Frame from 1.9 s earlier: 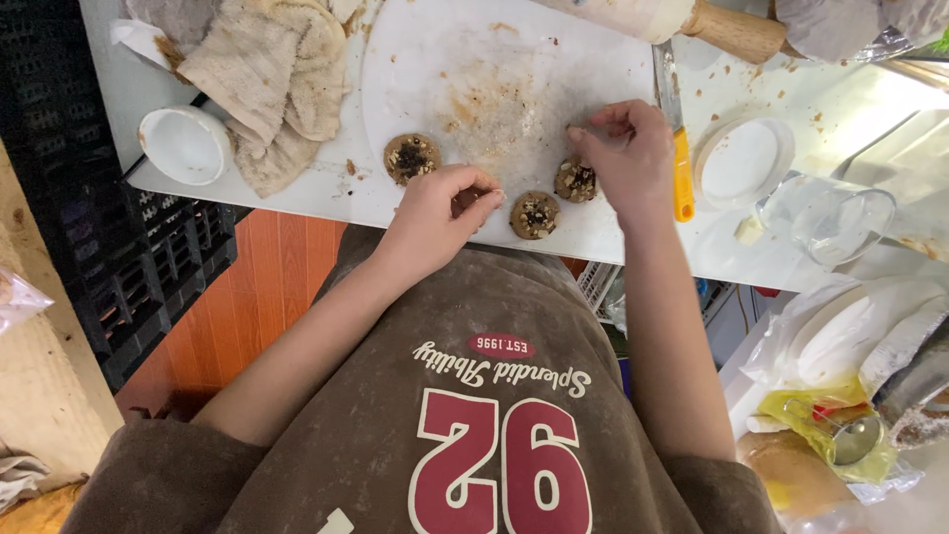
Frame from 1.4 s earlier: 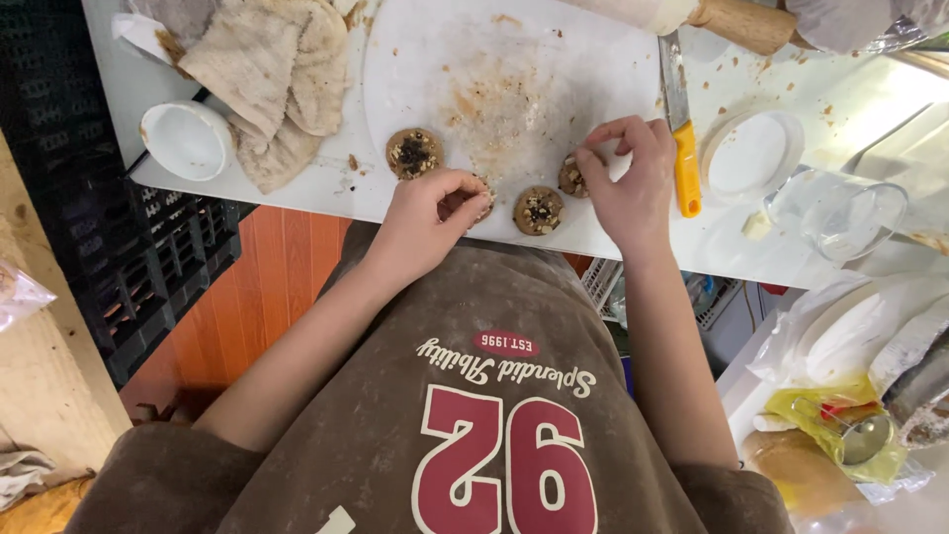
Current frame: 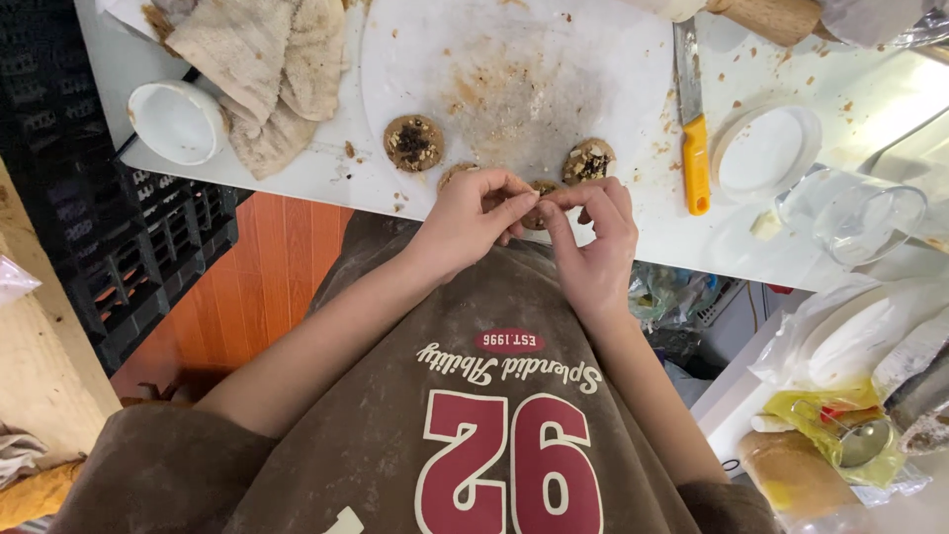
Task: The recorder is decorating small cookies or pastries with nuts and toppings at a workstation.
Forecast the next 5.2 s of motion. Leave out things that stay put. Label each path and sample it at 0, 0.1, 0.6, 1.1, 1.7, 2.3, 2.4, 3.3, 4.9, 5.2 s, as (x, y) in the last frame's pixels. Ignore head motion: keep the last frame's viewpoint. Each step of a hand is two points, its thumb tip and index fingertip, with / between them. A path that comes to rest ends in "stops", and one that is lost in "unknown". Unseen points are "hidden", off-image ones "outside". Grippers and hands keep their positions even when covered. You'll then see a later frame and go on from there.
left hand: (531, 200)/(536, 206) (532, 197)/(532, 203) (524, 222)/(516, 217) (524, 219)/(510, 213) (480, 216)/(460, 210) (434, 182)/(413, 166) (432, 183)/(415, 153) (431, 177)/(410, 147) outside unknown
right hand: (546, 207)/(555, 204) (558, 205)/(564, 201) (564, 207)/(569, 202) (567, 199)/(569, 191) (536, 181)/(545, 170) (571, 199)/(580, 194) (572, 202)/(579, 198) (563, 230)/(558, 216) (572, 237)/(575, 217) (577, 237)/(578, 217)

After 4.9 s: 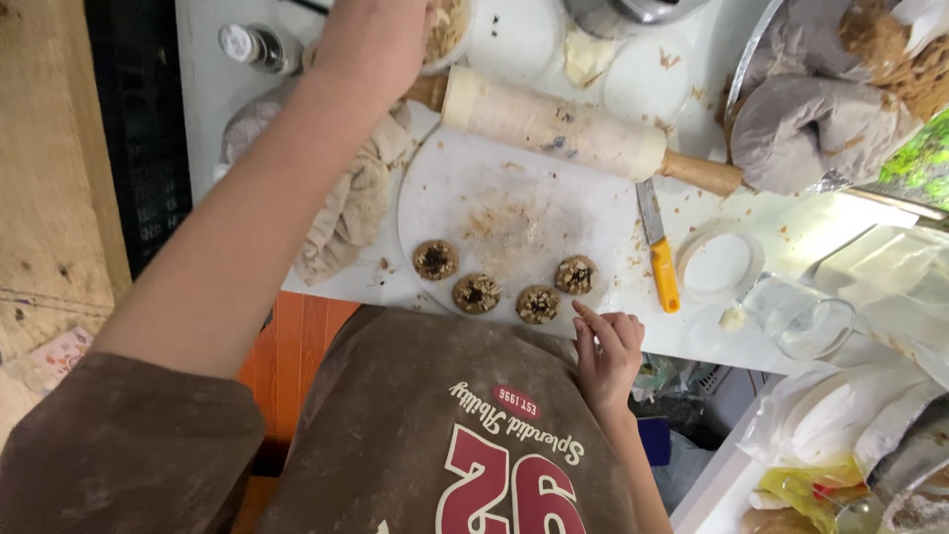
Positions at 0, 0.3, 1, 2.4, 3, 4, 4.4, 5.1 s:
right hand: (576, 321)/(577, 303) (580, 321)/(580, 304) (507, 314)/(504, 296) (504, 316)/(482, 293) (499, 313)/(490, 291) (532, 304)/(533, 290) (533, 299)/(534, 286) (548, 307)/(545, 290)

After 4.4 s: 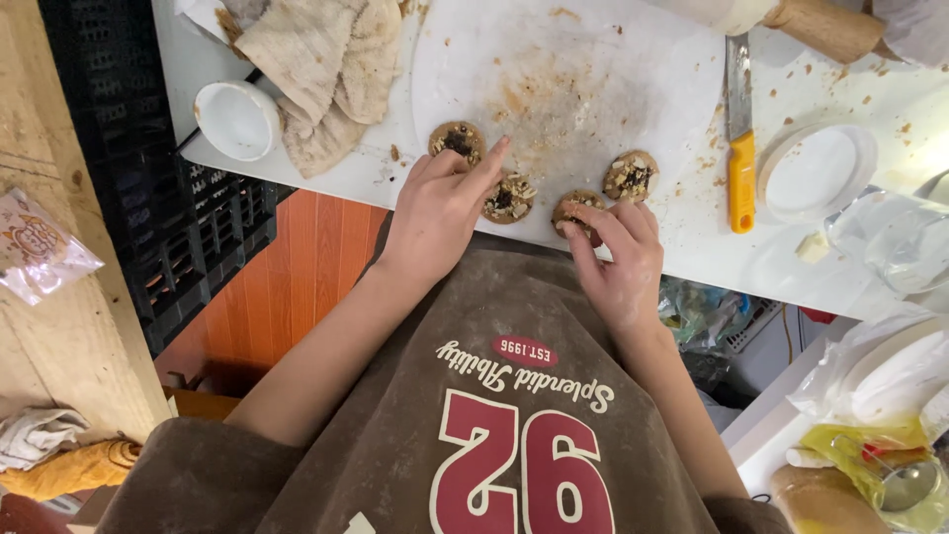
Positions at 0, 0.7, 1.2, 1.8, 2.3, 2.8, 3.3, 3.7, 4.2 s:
right hand: (567, 225)/(571, 209) (584, 235)/(584, 215) (599, 235)/(598, 216) (633, 230)/(628, 212) (599, 214)/(593, 194) (585, 210)/(579, 193) (596, 212)/(589, 194) (551, 188)/(544, 165) (497, 133)/(497, 121)

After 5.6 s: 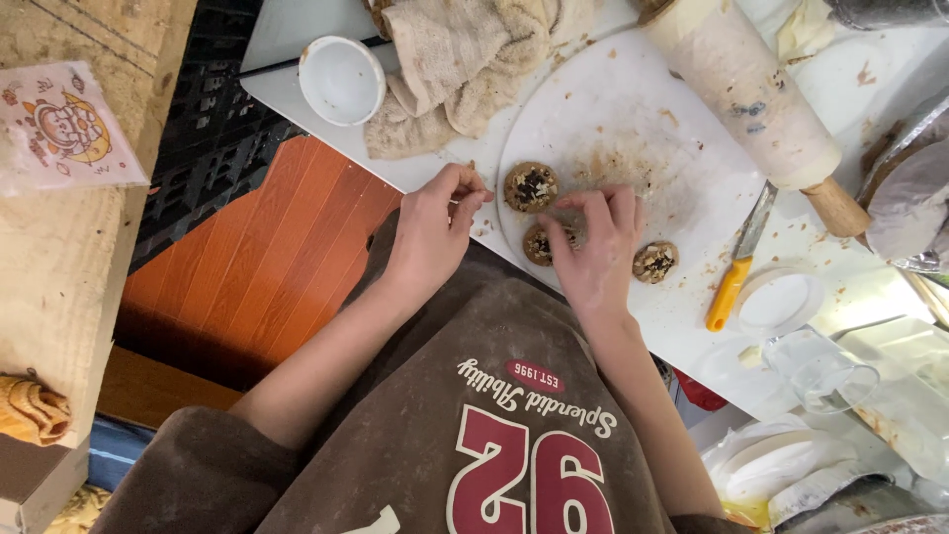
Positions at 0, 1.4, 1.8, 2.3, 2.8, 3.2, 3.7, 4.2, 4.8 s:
left hand: (478, 195)/(476, 192) (487, 196)/(478, 192) (486, 197)/(478, 193) (484, 213)/(481, 200) (483, 263)/(506, 243) (473, 262)/(503, 238) (478, 258)/(506, 234) (478, 256)/(500, 233) (464, 243)/(517, 215)
right hand: (551, 217)/(566, 206) (536, 242)/(539, 237) (539, 235)/(548, 234) (553, 235)/(559, 227) (545, 242)/(560, 240) (523, 246)/(537, 242) (525, 243)/(536, 242) (528, 244)/(537, 241) (515, 236)/(524, 230)

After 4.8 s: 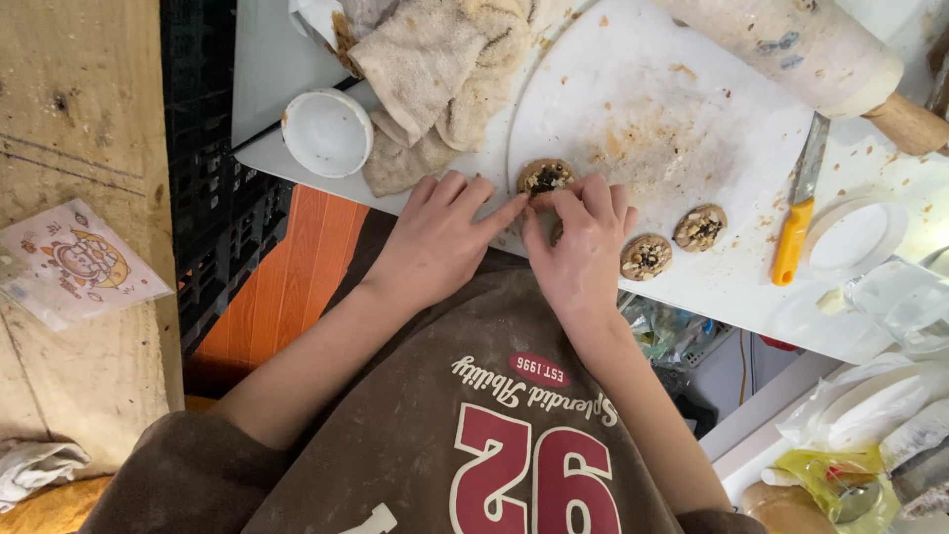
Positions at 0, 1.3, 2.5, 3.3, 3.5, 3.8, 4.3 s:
pale almond slice: hidden hidden hidden outside (601, 125) (568, 167) hidden
left hand: (479, 236)/(525, 195) (509, 223)/(534, 184) outside outside (594, 131)/(591, 122) (539, 146)/(533, 135) (507, 159)/(504, 141)
right hand: (531, 215)/(539, 208) (583, 218)/(593, 206) (633, 217)/(633, 213) (644, 175)/(646, 158) (606, 148)/(616, 126) (574, 178)/(580, 170) (551, 192)/(562, 185)

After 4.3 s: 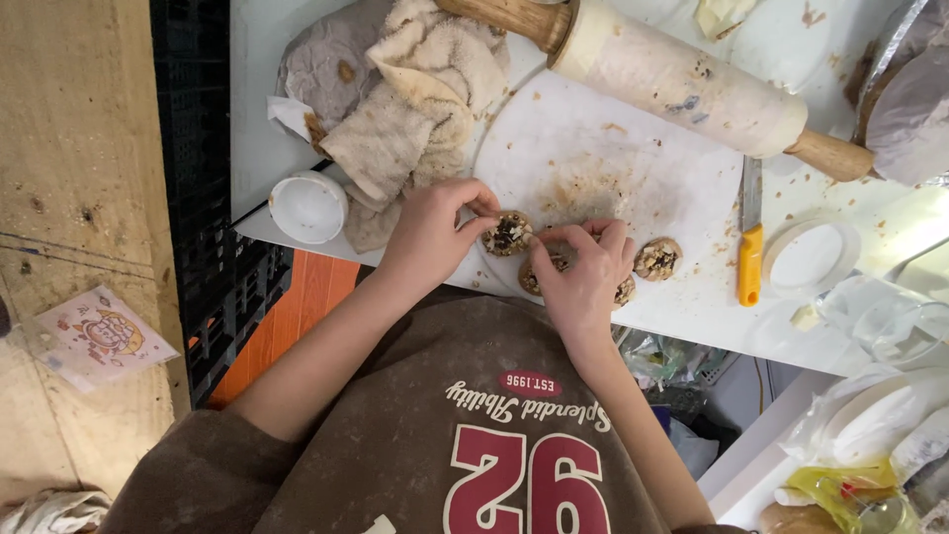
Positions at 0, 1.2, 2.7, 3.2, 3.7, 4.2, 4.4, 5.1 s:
knife with yellow handle: (750, 227) (750, 227) (750, 227) (750, 227) (750, 227) (750, 227) (750, 227) (740, 204)
left hand: (493, 224)/(489, 210) (565, 214)/(578, 153) (513, 254)/(521, 173) (501, 260)/(506, 194) (485, 257)/(481, 195) (491, 264)/(488, 201) (506, 271)/(504, 206) (509, 266)/(522, 216)
right hand: (537, 248)/(545, 240) (631, 265)/(629, 264) (539, 224)/(579, 172) (567, 251)/(599, 193) (668, 212)/(681, 156) (659, 199)/(691, 146) (651, 198)/(679, 144) (714, 245)/(745, 227)

